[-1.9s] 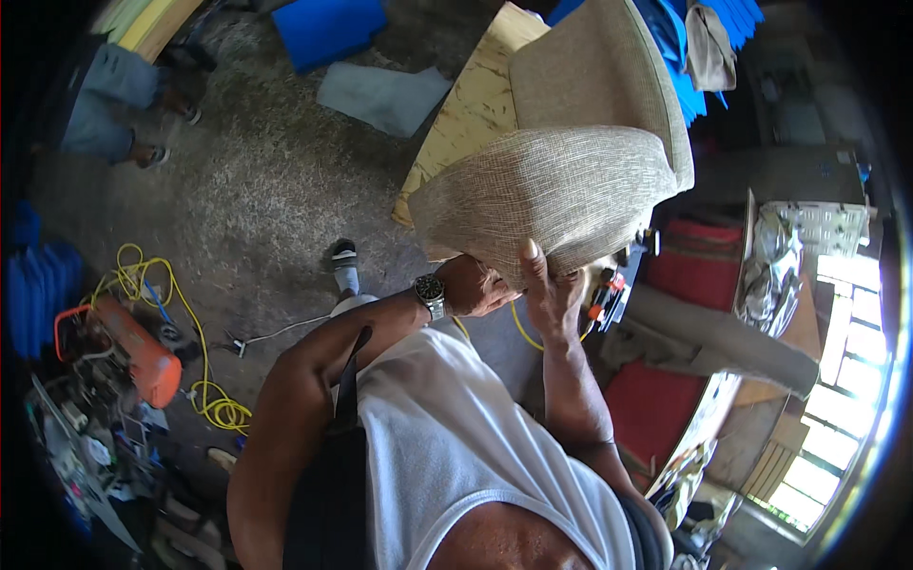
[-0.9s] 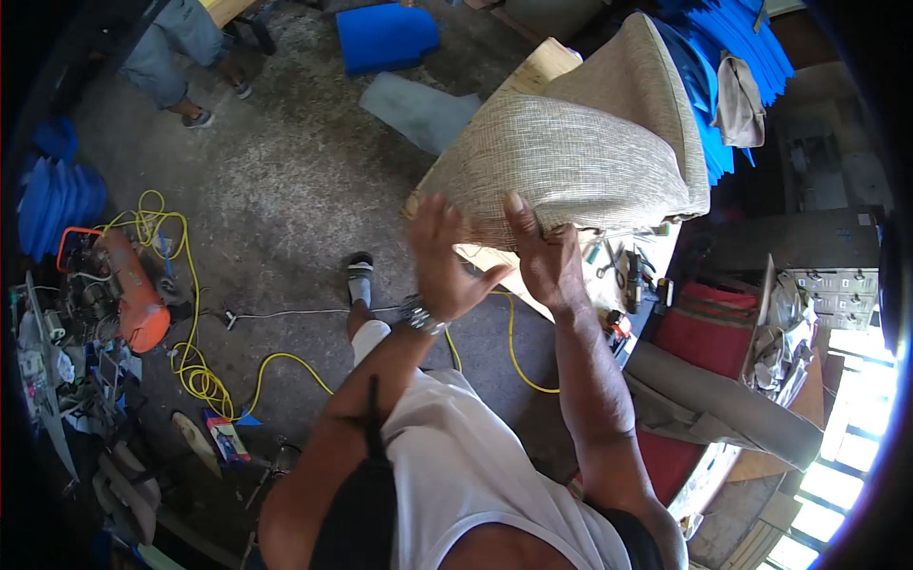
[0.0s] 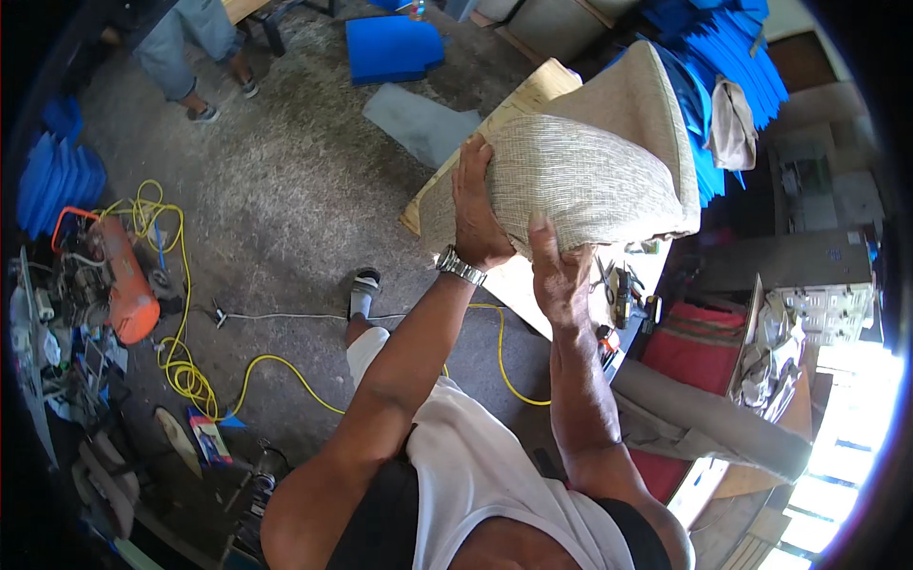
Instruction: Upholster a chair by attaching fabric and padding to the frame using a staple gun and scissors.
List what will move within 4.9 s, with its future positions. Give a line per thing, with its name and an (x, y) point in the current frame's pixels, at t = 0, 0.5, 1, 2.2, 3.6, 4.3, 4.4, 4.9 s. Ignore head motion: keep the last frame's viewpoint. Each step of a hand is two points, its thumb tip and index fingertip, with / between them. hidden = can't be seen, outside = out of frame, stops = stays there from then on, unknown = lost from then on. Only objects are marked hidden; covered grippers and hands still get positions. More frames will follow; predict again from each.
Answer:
chair with beige woven fabric cover: (585, 171) (587, 181) (579, 173) (570, 217) (616, 229) (596, 229) (596, 232) (612, 222)
left hand: (543, 220)/(487, 149) (525, 240)/(496, 182) (519, 238)/(494, 185) (547, 341)/(589, 327) (583, 163)/(592, 178) (588, 174)/(585, 180) (604, 172)/(600, 187) (649, 184)/(647, 172)
right hand: (538, 220)/(534, 213) (542, 233)/(543, 219) (501, 225)/(504, 216) (568, 371)/(560, 344) (585, 318)/(554, 315) (666, 272)/(623, 258) (662, 255)/(630, 258) (656, 243)/(627, 245)

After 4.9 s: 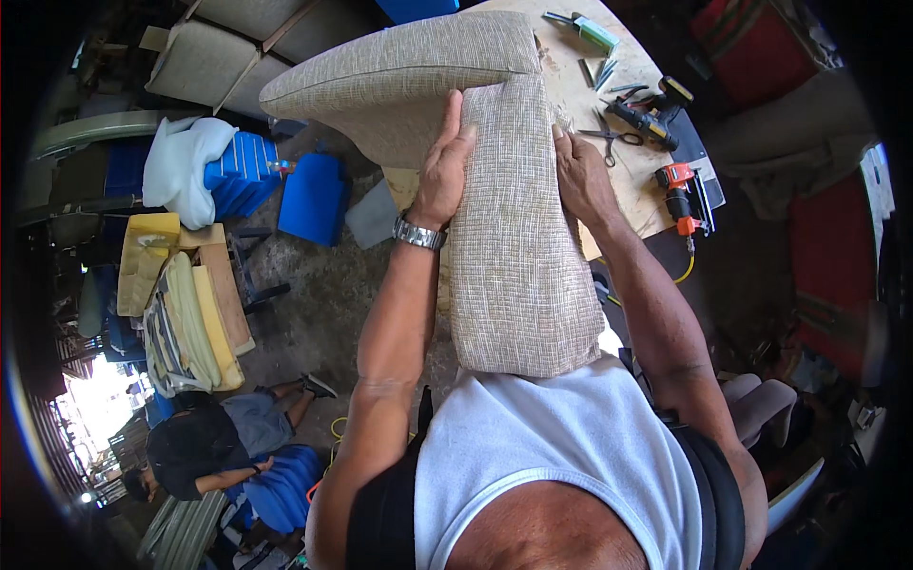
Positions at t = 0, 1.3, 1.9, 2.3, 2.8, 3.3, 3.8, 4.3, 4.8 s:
chair with beige woven fabric cover: (499, 185) (573, 178) (524, 172) (509, 179) (515, 179) (535, 177) (506, 180) (547, 177) (552, 157)
left hand: (459, 127)/(457, 97) (532, 357)/(532, 358) (524, 337)/(516, 338) (566, 356)/(559, 355) (485, 322)/(483, 318) (490, 113)/(500, 108) (519, 141)/(492, 96) (520, 156)/(513, 102) (522, 170)/(503, 107)
right hand: (556, 127)/(549, 151) (689, 295)/(683, 289) (637, 183)/(622, 176) (573, 107)/(560, 109) (574, 111)/(555, 124) (577, 116)/(566, 129) (549, 125)/(529, 152) (610, 177)/(612, 176) (666, 220)/(679, 212)

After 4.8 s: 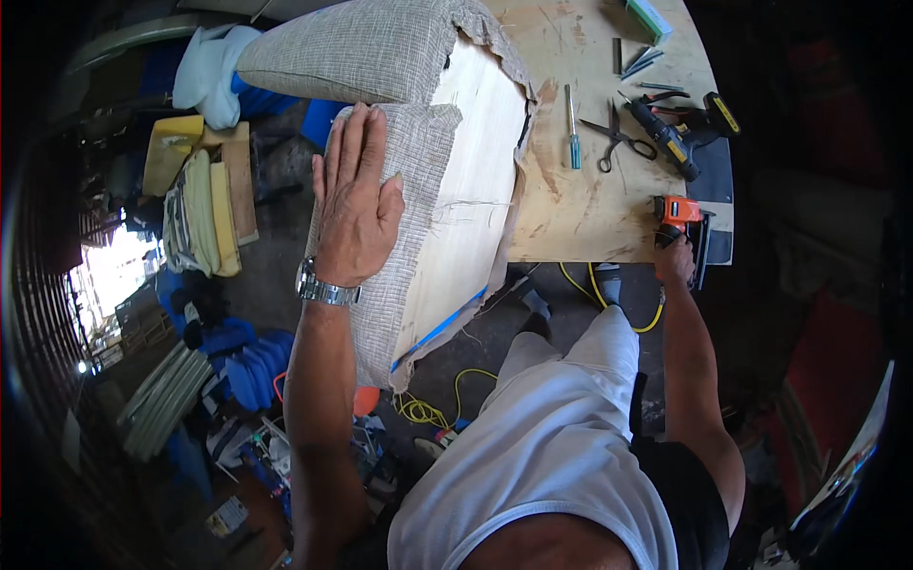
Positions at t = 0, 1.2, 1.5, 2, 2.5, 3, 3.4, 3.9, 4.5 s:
orange pneumatic staple gun: (679, 224) (498, 165) (489, 189) (617, 218) (627, 225) stops
chair with beige woven fabric cover: (417, 178) (408, 202) (416, 212) (425, 178) (386, 205) (395, 212) (398, 220) (401, 210) (405, 218)
left hand: (396, 182)/(378, 115) (406, 183)/(382, 108) (410, 186)/(384, 106) (399, 168)/(373, 109) (297, 176)/(323, 108) (295, 176)/(357, 130) (325, 227)/(356, 151) (368, 178)/(400, 104) (386, 149)/(389, 101)
right hand: (658, 246)/(679, 243) (498, 211)/(508, 192) (494, 239)/(503, 211) (630, 237)/(615, 210) (484, 221)/(471, 213) (448, 176)/(464, 177) (469, 181)/(489, 188) (473, 191)/(482, 189) (463, 192)/(456, 200)

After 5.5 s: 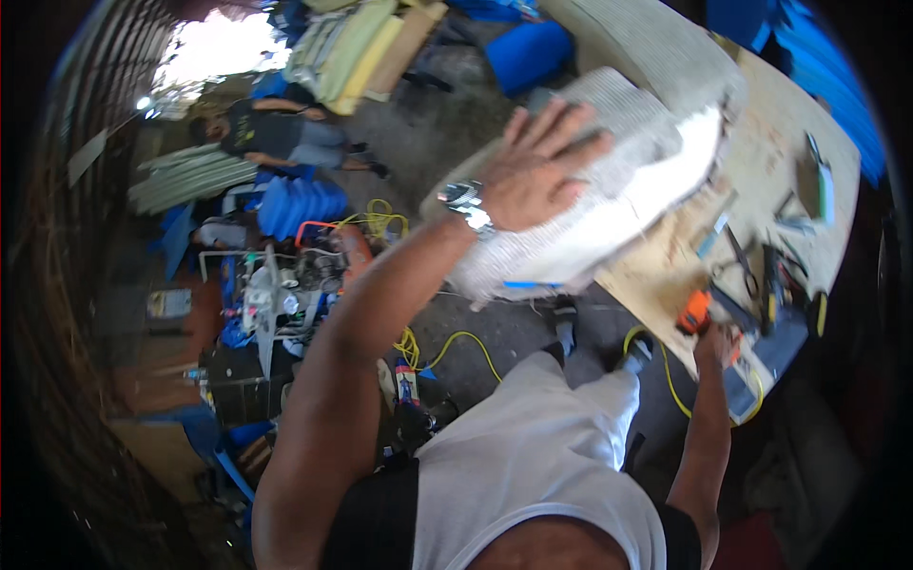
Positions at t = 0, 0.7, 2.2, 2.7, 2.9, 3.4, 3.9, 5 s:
orange pneumatic staple gun: (706, 318) (679, 240) (693, 297) (708, 331) stops
chair with beige woven fabric cover: (599, 164) (595, 170) (586, 106) (595, 120) (592, 125) (588, 130) (611, 135) (635, 163)
left hand: (575, 189)/(603, 141) (558, 184)/(599, 131) (583, 184)/(585, 109) (625, 208)/(627, 131) (573, 238)/(588, 172) (564, 240)/(582, 185) (545, 190)/(540, 116) (552, 109)/(622, 113)
right hand: (703, 332)/(711, 321) (634, 258)/(646, 233) (696, 325)/(697, 290) (669, 204)/(648, 201) (664, 190)/(643, 178) (676, 212)/(679, 200) (707, 192)/(726, 188) (723, 222)/(724, 251)

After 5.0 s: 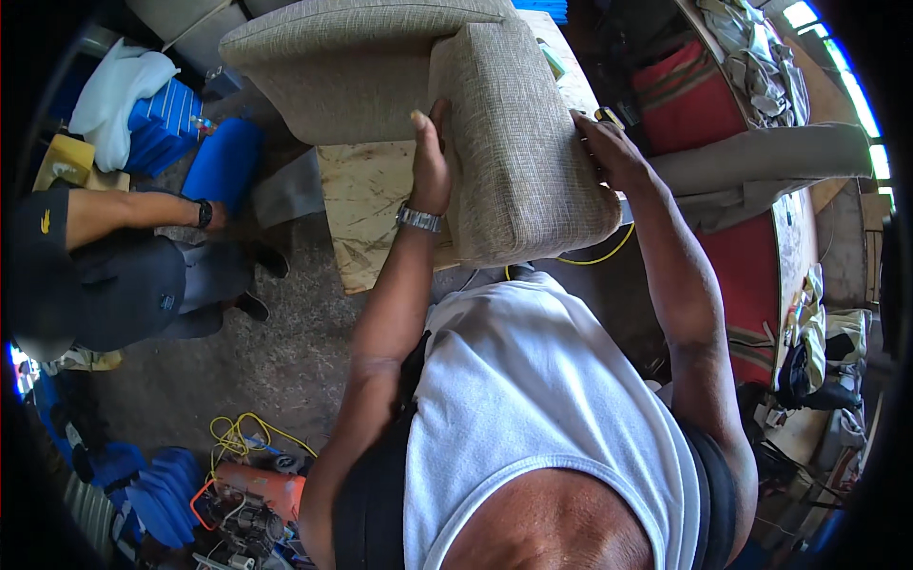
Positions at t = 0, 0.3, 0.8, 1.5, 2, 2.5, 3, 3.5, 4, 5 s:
orange pneumatic staple gun: (591, 191) (591, 191) (591, 191) (591, 191) (591, 191) (549, 208) (589, 191) (627, 146) (603, 117) (580, 201)
chair with beige woven fabric cover: (492, 121) (498, 121) (488, 127) (486, 126) (474, 130) (487, 162) (499, 192) (463, 135) (449, 141) (492, 130)
left hand: (413, 116)/(445, 96) (460, 139)/(488, 94) (494, 137)/(506, 100) (565, 136)/(551, 89) (536, 163)/(527, 107) (537, 155)/(540, 98) (556, 124)/(537, 70) (515, 154)/(520, 85) (505, 162)/(511, 82) (584, 227)/(544, 164)
right hand: (573, 113)/(571, 134) (563, 127)/(547, 128) (554, 130)/(534, 148) (552, 128)/(525, 146) (529, 177)/(524, 169) (547, 216)/(541, 209) (570, 220)/(572, 206) (597, 176)/(586, 154) (570, 155)/(553, 130) (581, 223)/(569, 196)

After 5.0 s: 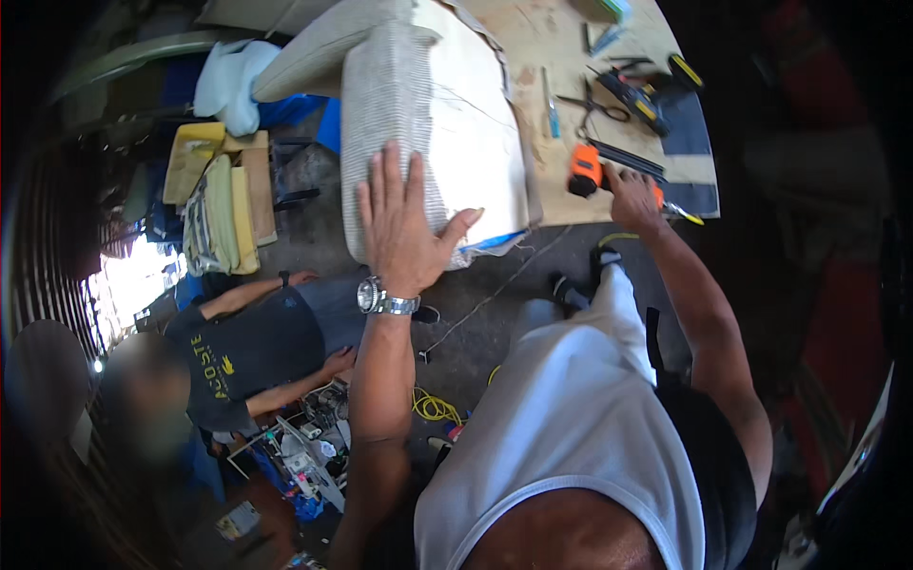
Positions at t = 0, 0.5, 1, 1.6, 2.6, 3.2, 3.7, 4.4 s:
orange pneumatic staple gun: (606, 171) (626, 195) (626, 195) (626, 195) (626, 195) (623, 188) (559, 152) (525, 204)
chair with beige woven fabric cover: (414, 121) (414, 143) (439, 154) (434, 142) (439, 143) (434, 128) (439, 147) (439, 157)
left hand: (475, 216)/(412, 158) (290, 207)/(336, 158) (356, 194)/(395, 135) (396, 87)/(404, 54) (450, 203)/(424, 152) (445, 219)/(416, 157) (448, 213)/(419, 145) (452, 227)/(416, 146)
right hand: (621, 198)/(606, 164) (517, 171)/(505, 186) (499, 161)/(510, 163) (481, 170)/(497, 183) (531, 186)/(542, 172) (621, 208)/(629, 185) (556, 186)/(550, 161) (523, 243)/(520, 212)

